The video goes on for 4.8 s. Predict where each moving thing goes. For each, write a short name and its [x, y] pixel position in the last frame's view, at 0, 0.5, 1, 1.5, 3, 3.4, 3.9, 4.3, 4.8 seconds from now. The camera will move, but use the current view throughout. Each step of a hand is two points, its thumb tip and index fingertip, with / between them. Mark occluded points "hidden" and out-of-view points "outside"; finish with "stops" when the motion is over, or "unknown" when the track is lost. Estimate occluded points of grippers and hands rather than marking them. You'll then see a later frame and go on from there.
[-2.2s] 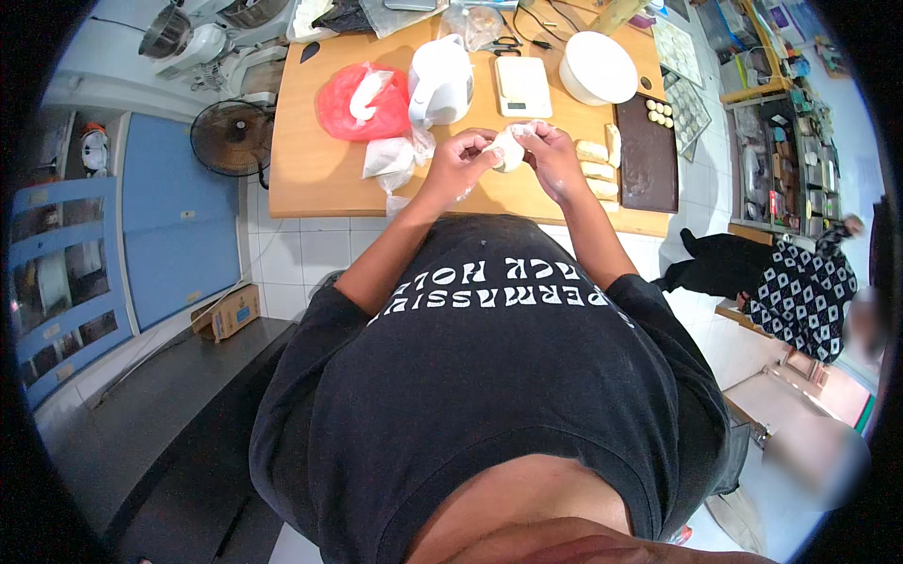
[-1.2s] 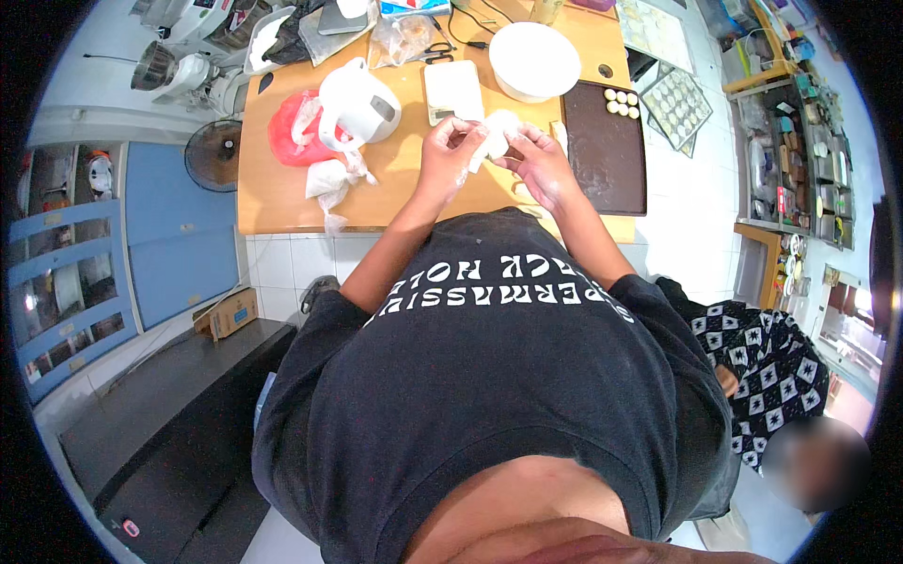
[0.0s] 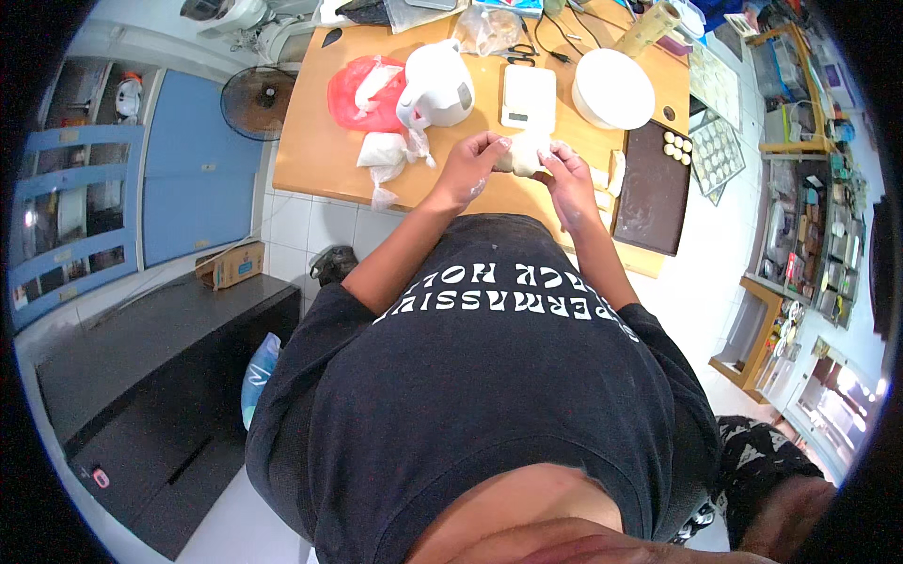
large lump of pale dough: [523, 155] [489, 147] [471, 142] [471, 140] [511, 142] [545, 148] [588, 155] [593, 166] [597, 166]
left hand: [504, 142]/[511, 149] [469, 132]/[476, 137] [450, 129]/[460, 132] [448, 128]/[456, 130] [496, 146]/[504, 118] [526, 137]/[530, 125] [576, 171]/[576, 142] [583, 183]/[579, 156] [586, 180]/[581, 156]
right hand: [545, 152]/[534, 143] [511, 150]/[501, 138] [491, 149]/[487, 136] [490, 143]/[487, 131] [519, 146]/[513, 137] [542, 164]/[558, 142] [600, 156]/[589, 166] [605, 172]/[595, 180] [616, 176]/[599, 170]

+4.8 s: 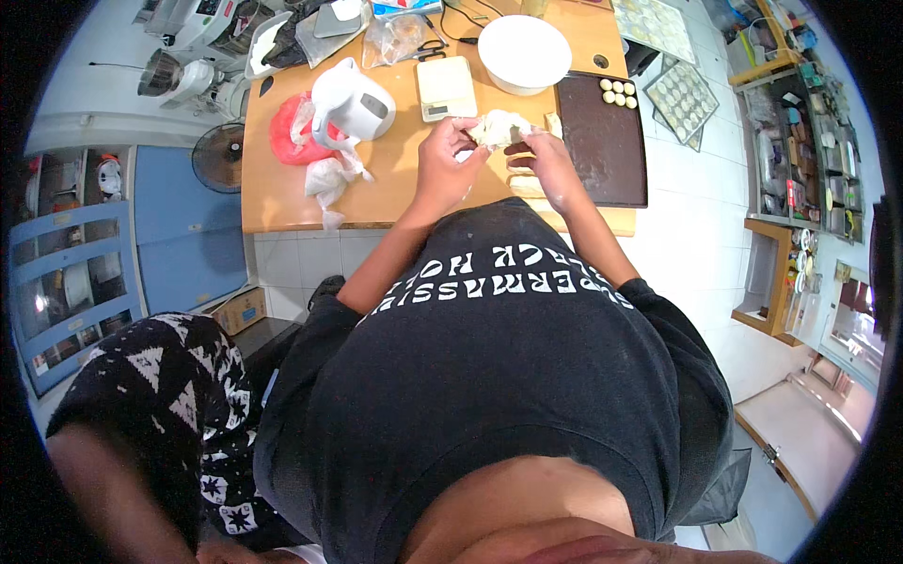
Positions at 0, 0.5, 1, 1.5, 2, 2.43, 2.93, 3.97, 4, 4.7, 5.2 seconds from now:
large lump of pale dough: [499, 130] [455, 129] [415, 131] [393, 147] [369, 143] [350, 148] [366, 148] [420, 156] [423, 154] [476, 141] [480, 144]
left hand: [489, 147]/[477, 125] [445, 146]/[434, 125] [400, 141]/[399, 123] [371, 150]/[373, 136] [345, 142]/[351, 129] [331, 150]/[337, 133] [344, 153]/[350, 134] [409, 167]/[406, 141] [411, 163]/[408, 142] [462, 144]/[460, 131] [466, 138]/[465, 131]
right hand: [523, 133]/[508, 133] [470, 139]/[478, 102] [420, 145]/[434, 115] [408, 139]/[397, 138] [372, 162]/[390, 130] [358, 147]/[346, 148] [380, 150]/[398, 135] [435, 142]/[421, 138] [436, 142]/[422, 138] [482, 141]/[483, 123] [486, 156]/[489, 129]

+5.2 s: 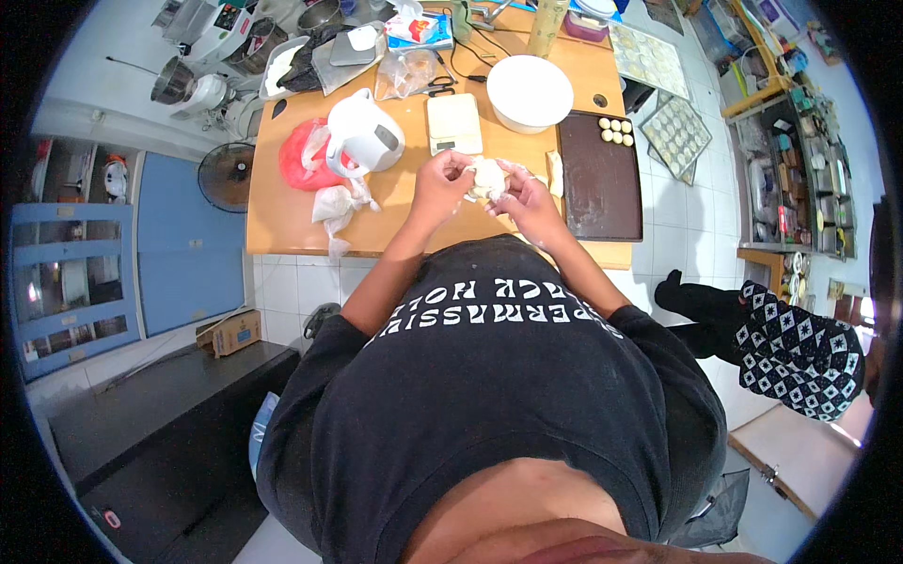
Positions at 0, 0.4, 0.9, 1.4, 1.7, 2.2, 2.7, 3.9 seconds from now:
large lump of pale dough: [487, 179] [494, 177] [494, 188] [455, 174] [434, 175] [404, 194] [386, 201] [429, 211]
left hand: [474, 172]/[473, 166] [480, 182]/[483, 174] [483, 192]/[481, 183] [441, 177]/[443, 175] [419, 177]/[414, 174] [388, 201]/[388, 182] [372, 206]/[372, 198] [419, 219]/[411, 195]
right hand: [493, 190]/[495, 164] [497, 181]/[503, 169] [501, 174]/[507, 159] [461, 181]/[460, 167] [443, 184]/[442, 167] [410, 188]/[412, 179] [393, 204]/[400, 187] [449, 235]/[460, 232]

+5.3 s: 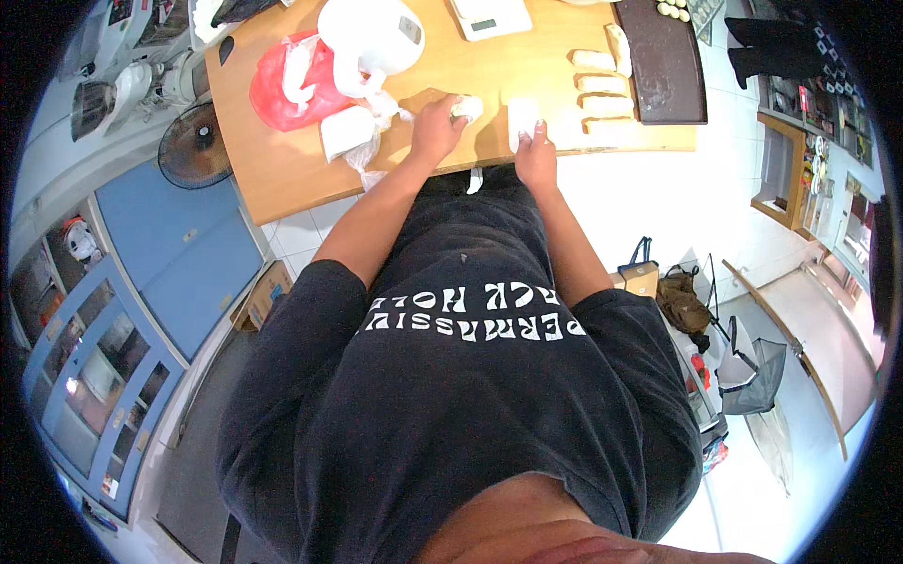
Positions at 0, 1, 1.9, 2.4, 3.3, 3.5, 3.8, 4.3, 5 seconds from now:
large lump of pale dough: [466, 109] [459, 107] [460, 105] [452, 118] [456, 123] [455, 125] [453, 127] stops
small piece of pale dough: hidden hidden hidden [475, 102] [475, 102] [475, 102] [477, 102] [483, 89] [528, 69]
white plastic dough scraper: [522, 121] [471, 99] [473, 98] [477, 122] [536, 110] [540, 96] [531, 86] [525, 90] [529, 95]
left hand: [466, 120]/[459, 101] [463, 112]/[465, 98] [463, 109]/[464, 96] [456, 121]/[449, 108] [457, 125]/[460, 116] [467, 139]/[465, 131] [485, 117]/[473, 95] [489, 87]/[477, 77] [516, 68]/[513, 60]
right hand: [522, 136]/[537, 124] [481, 120]/[493, 104] [480, 115]/[490, 99] [487, 143]/[493, 128] [537, 122]/[550, 111] [540, 109]/[552, 97] [534, 97]/[532, 93] [541, 89]/[543, 80] [540, 78]/[531, 68]

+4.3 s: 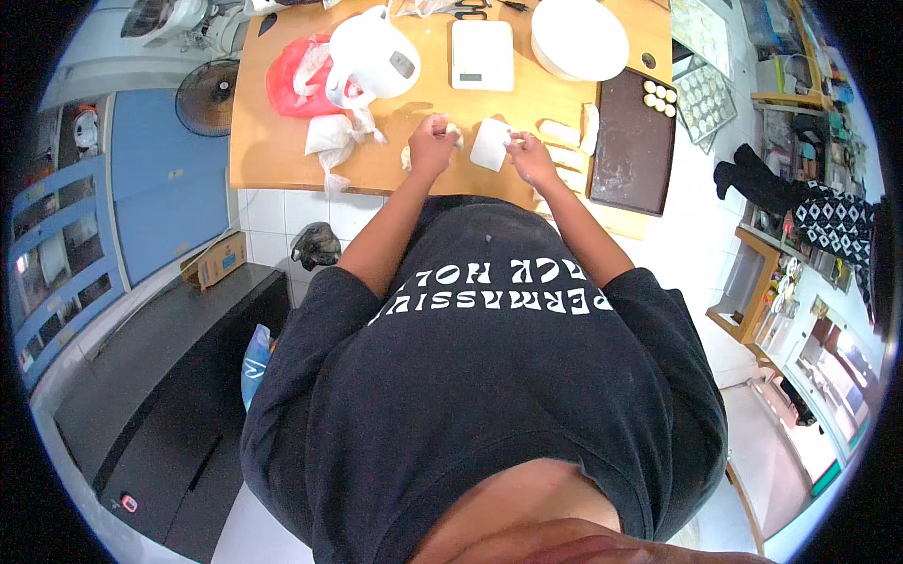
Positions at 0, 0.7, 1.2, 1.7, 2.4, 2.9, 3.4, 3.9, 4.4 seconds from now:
small piece of pale dough: [451, 133] [486, 122] [492, 136] [455, 129] [426, 135] [391, 143] [374, 131] [376, 141] [382, 139]
left hand: [458, 132]/[451, 121] [475, 119]/[478, 112] [480, 130]/[482, 140] [444, 140]/[449, 117] [412, 140]/[418, 126] [384, 146]/[392, 135] [369, 127]/[374, 116] [365, 143]/[362, 133] [373, 135]/[378, 135]
right hand: [504, 146]/[512, 140] [496, 134]/[493, 123] [500, 143]/[503, 135] [470, 136]/[469, 123] [440, 147]/[438, 140] [405, 151]/[410, 136] [379, 144]/[388, 126] [390, 142]/[394, 131] [389, 147]/[396, 129]

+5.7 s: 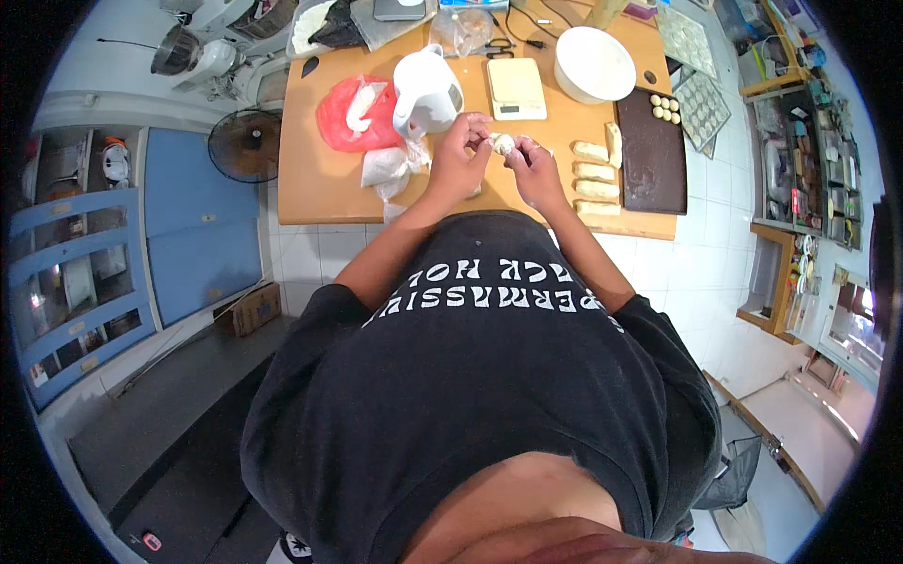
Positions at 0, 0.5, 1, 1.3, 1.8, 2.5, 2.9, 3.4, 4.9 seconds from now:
large lump of pale dough: [476, 189] [476, 189] [476, 189] [476, 189] [476, 189] [476, 189] [476, 189] [471, 184] [451, 183]
small piece of pale dough: [502, 144] [526, 143] [541, 150] [557, 155] hidden hidden [551, 157] [546, 171] [502, 121]
white digital kitchen scale: [516, 89] [516, 89] [516, 89] [516, 89] [514, 89] [513, 92] [510, 120] stops
left hand: [489, 142]/[484, 118] [520, 141]/[506, 112] [528, 145]/[520, 129] [507, 130]/[485, 118] [497, 128]/[472, 113] [499, 123]/[488, 115] [475, 146]/[468, 137] [472, 196]/[470, 174] [452, 198]/[457, 170]
right hand: [505, 149]/[505, 146] [536, 141]/[530, 155] [543, 153]/[539, 147] [553, 154]/[552, 139] [539, 137]/[529, 123] [539, 131]/[544, 114] [544, 164]/[547, 146] [543, 178]/[540, 170] [529, 203]/[534, 198]

